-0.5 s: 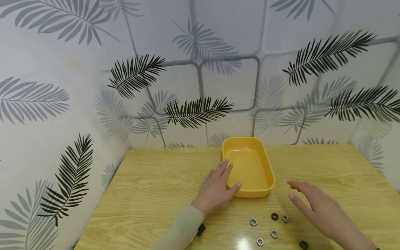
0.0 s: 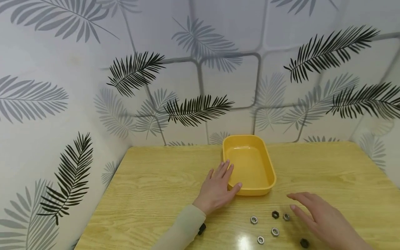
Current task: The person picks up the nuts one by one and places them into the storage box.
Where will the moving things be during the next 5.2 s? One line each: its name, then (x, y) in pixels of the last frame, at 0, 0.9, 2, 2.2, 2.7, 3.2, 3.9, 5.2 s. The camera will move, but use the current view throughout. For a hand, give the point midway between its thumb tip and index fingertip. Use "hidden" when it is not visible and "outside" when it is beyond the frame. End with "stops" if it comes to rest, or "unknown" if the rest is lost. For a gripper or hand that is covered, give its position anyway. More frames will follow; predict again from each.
black hex nut: (304, 243) (304, 243) (304, 242) (304, 240) (299, 229) (294, 219) (287, 201) (275, 171)
right hand: (282, 195) (289, 230) (294, 237) (293, 234) (290, 225) (286, 216) (280, 198) (270, 170)

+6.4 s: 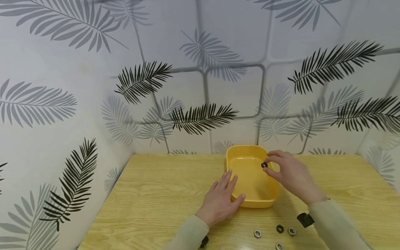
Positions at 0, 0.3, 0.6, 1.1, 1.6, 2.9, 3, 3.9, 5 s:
black hex nut: (264, 165) (262, 164) (260, 164) (256, 164) (253, 168) (249, 185) stops
right hand: (260, 164) (259, 162) (256, 161) (253, 162) (250, 165) (246, 173) (246, 173) (257, 176) (279, 195)

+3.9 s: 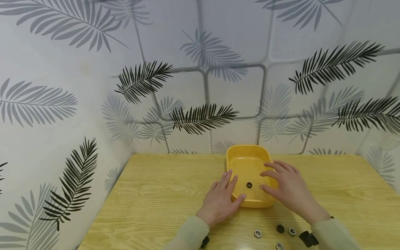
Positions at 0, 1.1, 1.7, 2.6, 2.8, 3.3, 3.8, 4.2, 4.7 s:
small silver hex nut: (292, 231) (292, 231) (292, 231) (292, 231) (292, 231) (291, 232) (293, 229) (295, 223) (299, 212)
right hand: (257, 176) (279, 195) (286, 213) (286, 228) (284, 226) (285, 227) (285, 225) (288, 217) (291, 207)

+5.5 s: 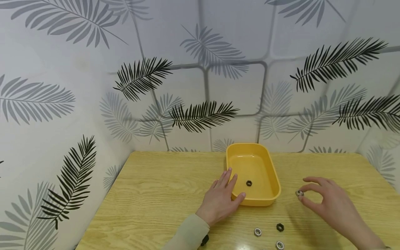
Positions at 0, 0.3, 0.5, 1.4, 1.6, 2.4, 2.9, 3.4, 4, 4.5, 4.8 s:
small silver hex nut: (299, 194) (299, 188) (297, 183) (283, 168) (280, 166) (269, 159) (262, 158) (253, 162) (245, 169) (243, 172) (242, 175)
right hand: (291, 190) (292, 185) (289, 180) (278, 166) (275, 164) (265, 158) (258, 156) (250, 159) (243, 165) (240, 169) (240, 170)

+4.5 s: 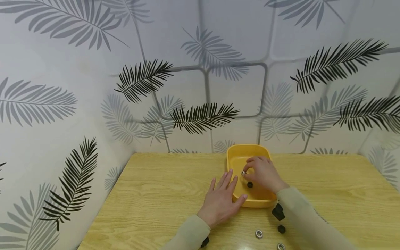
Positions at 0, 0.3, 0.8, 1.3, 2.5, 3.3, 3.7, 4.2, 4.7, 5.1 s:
right hand: (241, 170) (241, 171) (248, 171) (252, 172) (263, 194) (272, 217) (273, 230) (273, 238) (271, 243) (273, 242)

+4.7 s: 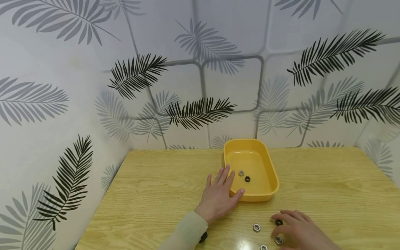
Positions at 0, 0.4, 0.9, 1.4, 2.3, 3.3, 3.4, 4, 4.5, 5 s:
silver hex nut: (279, 240) (279, 240) (278, 239) (276, 237) (280, 210) (277, 189) (277, 186) (274, 174) (271, 166) (265, 162)
right hand: (268, 236) (270, 235) (271, 235) (270, 230) (274, 206) (272, 186) (271, 183) (269, 172) (266, 164) (261, 160)

